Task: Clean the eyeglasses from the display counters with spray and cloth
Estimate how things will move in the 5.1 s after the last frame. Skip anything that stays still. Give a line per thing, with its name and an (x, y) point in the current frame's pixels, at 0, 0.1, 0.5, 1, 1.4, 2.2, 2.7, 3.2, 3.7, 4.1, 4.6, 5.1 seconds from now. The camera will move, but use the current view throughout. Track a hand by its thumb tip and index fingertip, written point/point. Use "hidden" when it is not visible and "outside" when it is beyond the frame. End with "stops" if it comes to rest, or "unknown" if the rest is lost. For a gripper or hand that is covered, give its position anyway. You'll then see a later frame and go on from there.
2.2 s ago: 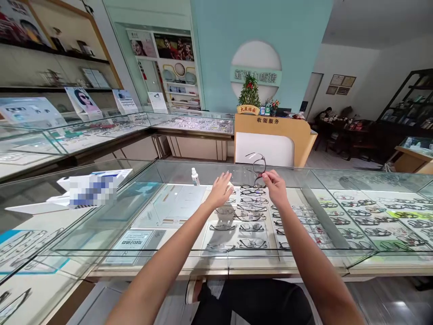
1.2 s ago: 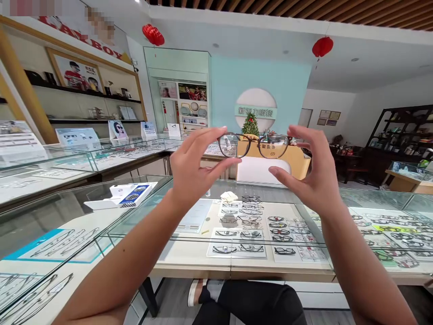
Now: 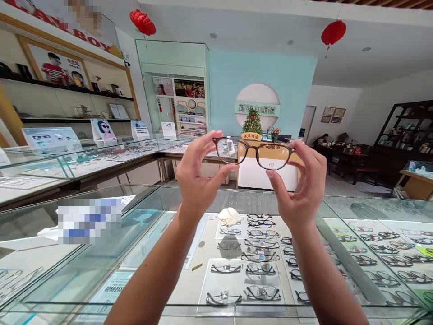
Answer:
dark brown round eyeglasses: (254, 152) (258, 156) (264, 158) (264, 162) (260, 160) (255, 160) (260, 160) (262, 161) (260, 161) (260, 161) (260, 163) (261, 165)
left hand: (239, 166)/(217, 131) (245, 170)/(223, 137) (254, 173)/(237, 146) (252, 174)/(235, 152) (249, 172)/(235, 147) (251, 173)/(233, 153) (250, 170)/(238, 152) (252, 170)/(242, 157) (250, 170)/(239, 157) (250, 170)/(238, 156) (252, 175)/(236, 155) (254, 176)/(240, 157)
right hand: (274, 173)/(300, 137) (276, 176)/(305, 143) (280, 174)/(298, 147) (277, 175)/(290, 151) (274, 175)/(288, 153) (270, 173)/(279, 154) (271, 172)/(284, 153) (271, 171)/(283, 154) (270, 170)/(281, 155) (270, 171)/(281, 155) (284, 163)/(282, 155) (284, 162)/(281, 157)

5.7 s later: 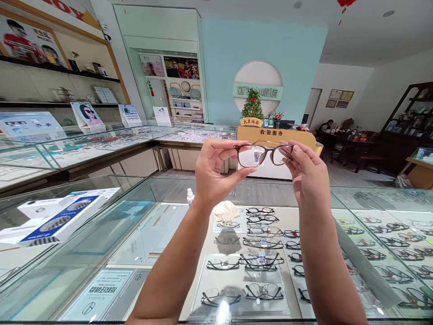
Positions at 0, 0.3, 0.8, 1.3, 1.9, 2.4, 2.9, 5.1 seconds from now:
dark brown round eyeglasses: (264, 154) (262, 153) (265, 168) (259, 182) (249, 172) (226, 214) (223, 232) (211, 234)
left hand: (260, 178)/(238, 146) (255, 170)/(239, 140) (248, 179)/(242, 147) (244, 185)/(247, 154) (249, 177)/(245, 178) (213, 211)/(215, 212) (205, 230)/(202, 237) unknown
right hand: (294, 146)/(289, 144) (293, 147)/(286, 145) (292, 148)/(275, 157) (264, 173)/(262, 182) (250, 176)/(251, 185) (280, 252)/(279, 251) (304, 279)/(307, 287) (307, 275)/(311, 290)

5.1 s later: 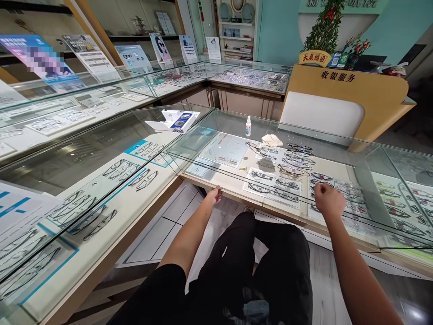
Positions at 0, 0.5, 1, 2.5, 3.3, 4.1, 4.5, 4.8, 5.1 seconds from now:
dark brown round eyeglasses: (256, 149) (256, 149) (256, 149) (252, 145) (210, 169) (215, 148) stops
right hand: (319, 186)/(317, 195) (319, 187)/(318, 195) (319, 186)/(318, 195) (255, 149)/(255, 150) (213, 172)/(213, 174) (216, 149)/(216, 152) stops

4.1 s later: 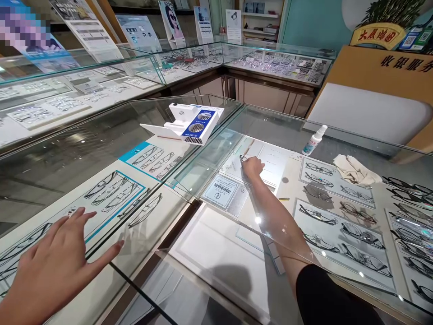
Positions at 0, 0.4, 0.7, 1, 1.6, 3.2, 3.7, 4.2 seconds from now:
dark brown round eyeglasses: (244, 161) (242, 160) (243, 160) (242, 160) (241, 161) (251, 167) stops
thin brown-rimmed eyeglasses: (396, 222) (396, 222) (396, 222) (396, 222) (396, 222) (396, 222) (394, 225) (369, 295)
right hand: (245, 162)/(245, 165) (244, 162)/(244, 165) (244, 162)/(244, 165) (245, 163)/(245, 164) (244, 165)/(244, 165) outside outside outside

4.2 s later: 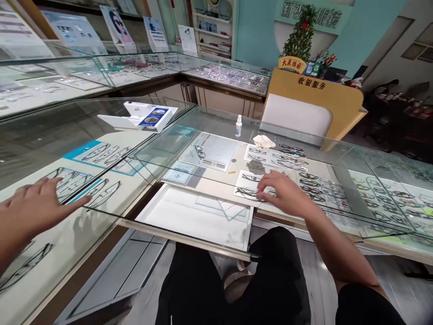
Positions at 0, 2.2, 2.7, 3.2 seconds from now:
thin brown-rimmed eyeglasses: (252, 193) (212, 188) stops
thin metal-rimmed eyeglasses: (288, 160) (287, 162) (261, 197) (221, 188)
right hand: (258, 195)/(260, 197) (296, 164)/(294, 164) (266, 199)/(268, 200) (224, 190)/(225, 191)

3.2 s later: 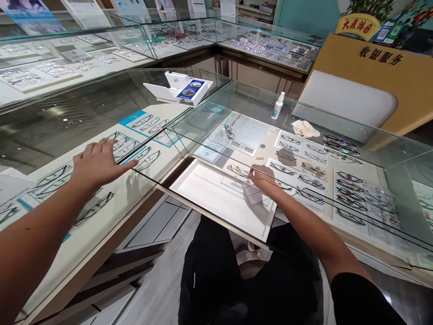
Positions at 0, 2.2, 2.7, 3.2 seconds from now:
thin metal-rimmed eyeglasses: (249, 172) (244, 158) stops
black-framed eyeglasses: (340, 142) (335, 136) (348, 122) (254, 185)
right hand: (252, 174)/(252, 175) (339, 144)/(339, 144) (342, 131)/(344, 128) (270, 236)/(259, 182)

